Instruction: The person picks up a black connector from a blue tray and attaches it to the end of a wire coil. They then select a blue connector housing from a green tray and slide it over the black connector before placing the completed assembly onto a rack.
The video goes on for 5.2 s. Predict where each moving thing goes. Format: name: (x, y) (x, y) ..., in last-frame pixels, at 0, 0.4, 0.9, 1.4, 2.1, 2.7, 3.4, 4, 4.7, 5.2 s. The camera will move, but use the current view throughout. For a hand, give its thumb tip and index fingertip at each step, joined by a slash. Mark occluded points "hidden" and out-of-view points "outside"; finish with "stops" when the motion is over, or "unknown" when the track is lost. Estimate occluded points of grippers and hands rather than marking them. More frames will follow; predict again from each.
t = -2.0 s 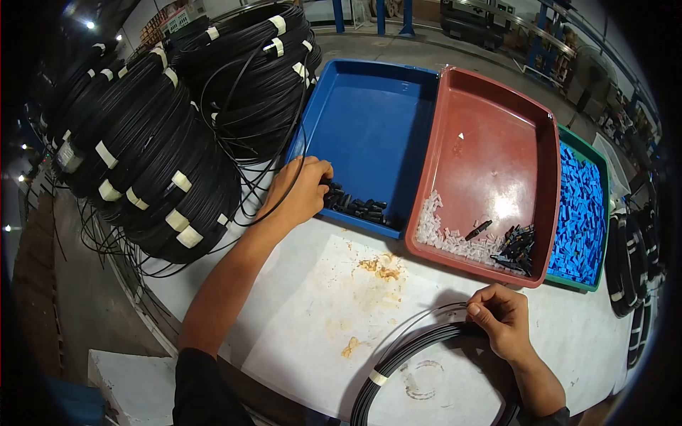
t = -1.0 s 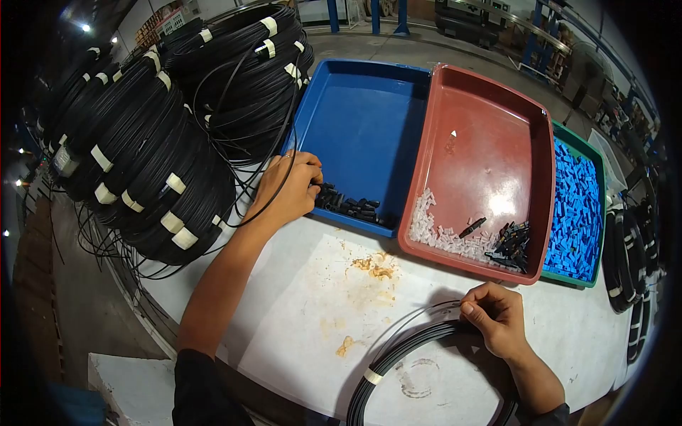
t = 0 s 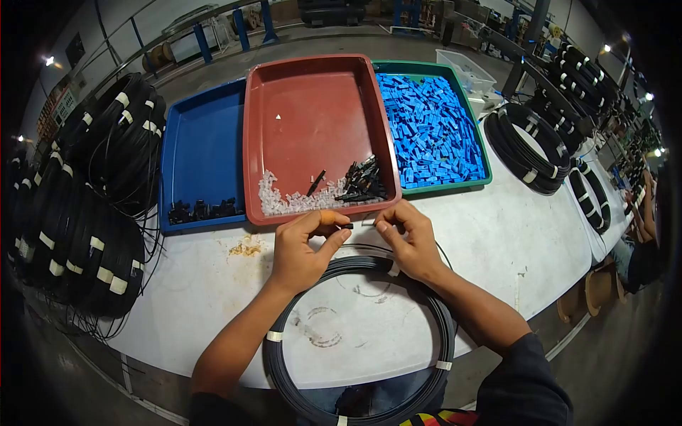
black wire coil with white tape: (359, 343) (360, 338) (360, 339) (359, 338) (360, 337) (361, 335) (366, 315) (363, 314) (361, 311) (354, 317)
small black connector cap: (346, 226) (350, 233) (359, 240) (361, 241) (364, 248) hidden hidden hidden hidden hidden
left hand: (345, 234)/(344, 222) (348, 240)/(344, 226) (352, 246)/(350, 234) (347, 245)/(346, 237) (347, 255)/(348, 251) (341, 264)/(342, 257) (373, 178)/(376, 171) (363, 182)/(371, 177) (343, 191)/(358, 195) (358, 174)/(362, 161)
right hand: (380, 225)/(381, 224) (378, 232)/(378, 232) (376, 239)/(375, 235) (373, 245)/(367, 232) (364, 258)/(363, 242) (365, 266)/(361, 253) (367, 267)/(361, 251) (365, 265)/(359, 251) stops

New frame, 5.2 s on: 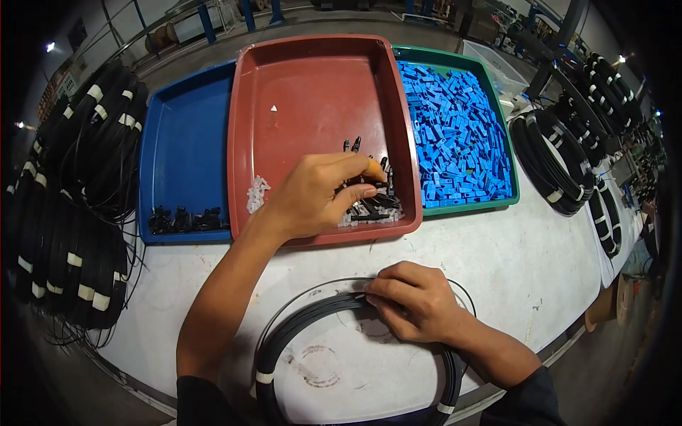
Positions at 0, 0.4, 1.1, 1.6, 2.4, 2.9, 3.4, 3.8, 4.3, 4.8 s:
black wire coil with white tape: (357, 371) (360, 391) (356, 394) stops
long black connector body: (373, 183) (337, 250) (340, 296) (342, 295) (356, 298) (359, 304) stops
left hand: (372, 195)/(378, 178) (335, 265)/(343, 231) (345, 300)/(347, 264) (350, 306)/(338, 285) (350, 310)/(350, 299) (343, 309)/(347, 305) (350, 318)/(346, 315) (344, 312)/(341, 304) (352, 319)/(349, 306) (348, 316)/(346, 310)
right hand: (376, 303)/(370, 289) (376, 304)/(366, 296) (383, 294)/(376, 286) (373, 300)/(372, 291) (369, 303)/(370, 295) (371, 309)/(371, 300) (368, 318)/(369, 309) (377, 309)/(377, 292) (371, 316)/(370, 306) (376, 313)/(370, 305)

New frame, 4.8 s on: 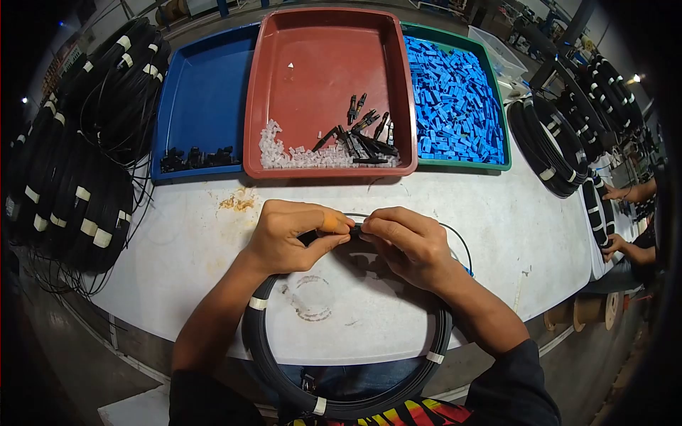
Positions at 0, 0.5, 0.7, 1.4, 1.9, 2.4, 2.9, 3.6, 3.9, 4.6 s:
left hand: (344, 238)/(343, 230) (352, 238)/(349, 225) (348, 236)/(345, 226) (351, 241)/(350, 239) (354, 241)/(352, 240) (356, 241)/(353, 242) (353, 239)/(351, 238) (355, 240)/(344, 238) (354, 241)/(348, 239) (354, 236)/(351, 236)
right hand: (371, 239)/(366, 225) (371, 232)/(372, 222) (374, 234)/(374, 223) (376, 238)/(370, 227) (370, 238)/(371, 226) (374, 234)/(371, 225) (375, 232)/(373, 226) (374, 239)/(373, 229) (380, 237)/(374, 227) (385, 230)/(378, 222)

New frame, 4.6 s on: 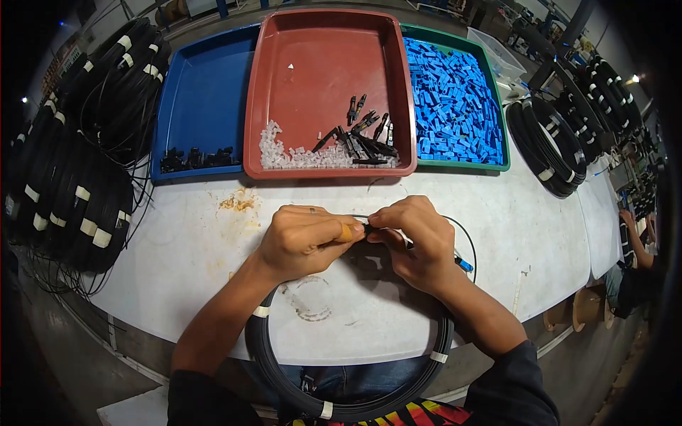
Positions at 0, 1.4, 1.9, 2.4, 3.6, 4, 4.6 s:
black wire coil with white tape: (350, 325) (351, 327) (351, 327) (346, 323) (343, 311) (346, 313) (355, 331)
long black connector body: (367, 229) (351, 226) (344, 232) (350, 229) (355, 228) (355, 228) (365, 213)
small clear plastic clip: hidden hidden hidden hidden hidden (286, 122) (347, 209)
left hand: (354, 236)/(351, 236) (348, 233)/(347, 202) (346, 237)/(349, 210) (326, 214)/(327, 190) (270, 128)/(274, 124) (280, 127)/(279, 120) (338, 214)/(339, 204)
right hand: (385, 230)/(377, 222) (394, 234)/(368, 223) (382, 251)/(355, 231) (384, 238)/(361, 217) (375, 233)/(366, 217) (375, 234)/(367, 217) (382, 219)/(379, 205)

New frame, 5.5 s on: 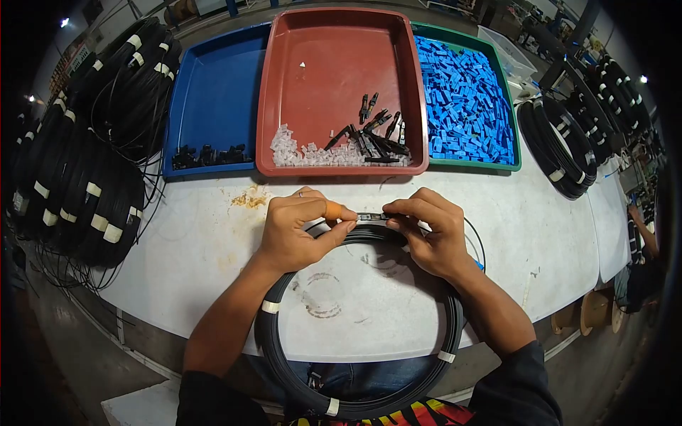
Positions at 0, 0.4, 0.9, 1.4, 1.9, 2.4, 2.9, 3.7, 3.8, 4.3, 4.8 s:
black wire coil with white tape: (358, 323) (359, 323) (361, 323) (360, 324) (359, 324) (360, 324) (366, 326) (392, 315) (392, 310) (399, 295) (399, 296)
long black connector body: (372, 216) (368, 224) (368, 227) (364, 241) (367, 248) (365, 250) (364, 247) (353, 257) (352, 255) (355, 250) (356, 249)
left hand: (349, 223)/(350, 215) (346, 227)/(350, 220) (350, 225)/(356, 210) (355, 272)/(364, 230) (354, 277)/(363, 243) (352, 274)/(362, 244) (355, 276)/(359, 237) (442, 165)/(433, 139) (453, 147)/(454, 129) (458, 114)/(462, 111) (471, 96)/(485, 100)
right hand: (390, 223)/(388, 210) (391, 230)/(386, 218) (388, 235)/(386, 225) (389, 235)/(380, 228) (384, 250)/(380, 240) (383, 250)/(380, 241) (382, 246)/(381, 236) (377, 265)/(370, 245) stops

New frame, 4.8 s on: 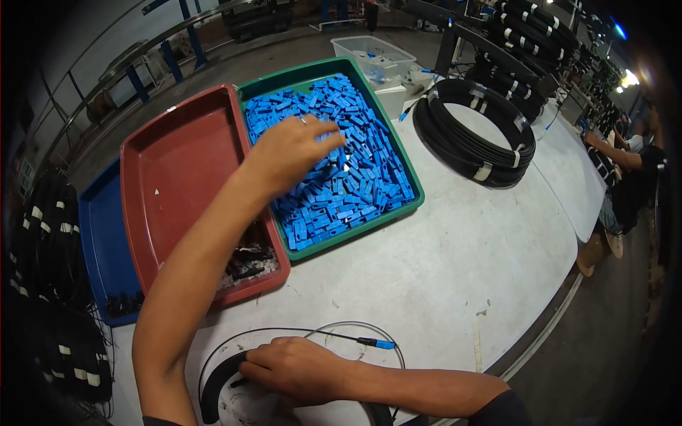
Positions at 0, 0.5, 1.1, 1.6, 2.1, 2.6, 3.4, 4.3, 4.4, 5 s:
black wire coil with white tape: (296, 411) (293, 412) (292, 412) (294, 411) (292, 413) (291, 412) (289, 411) outside outside outside
long black connector body: (239, 382) (239, 383) (239, 381) (239, 381) (240, 381) (240, 381) (240, 381) (244, 372) (245, 371) (237, 349)
blue connector housing: hidden hidden hidden hidden hidden hidden hidden (213, 258) (200, 290) (213, 339)
left hand: (319, 151)/(339, 146) (316, 173)/(336, 154) (284, 172)/(295, 160) (316, 177)/(335, 168) (289, 159)/(305, 153) (287, 181)/(298, 175) (298, 181)/(317, 179) (217, 267)/(209, 251) (203, 300)/(195, 285) (214, 344)/(209, 335)

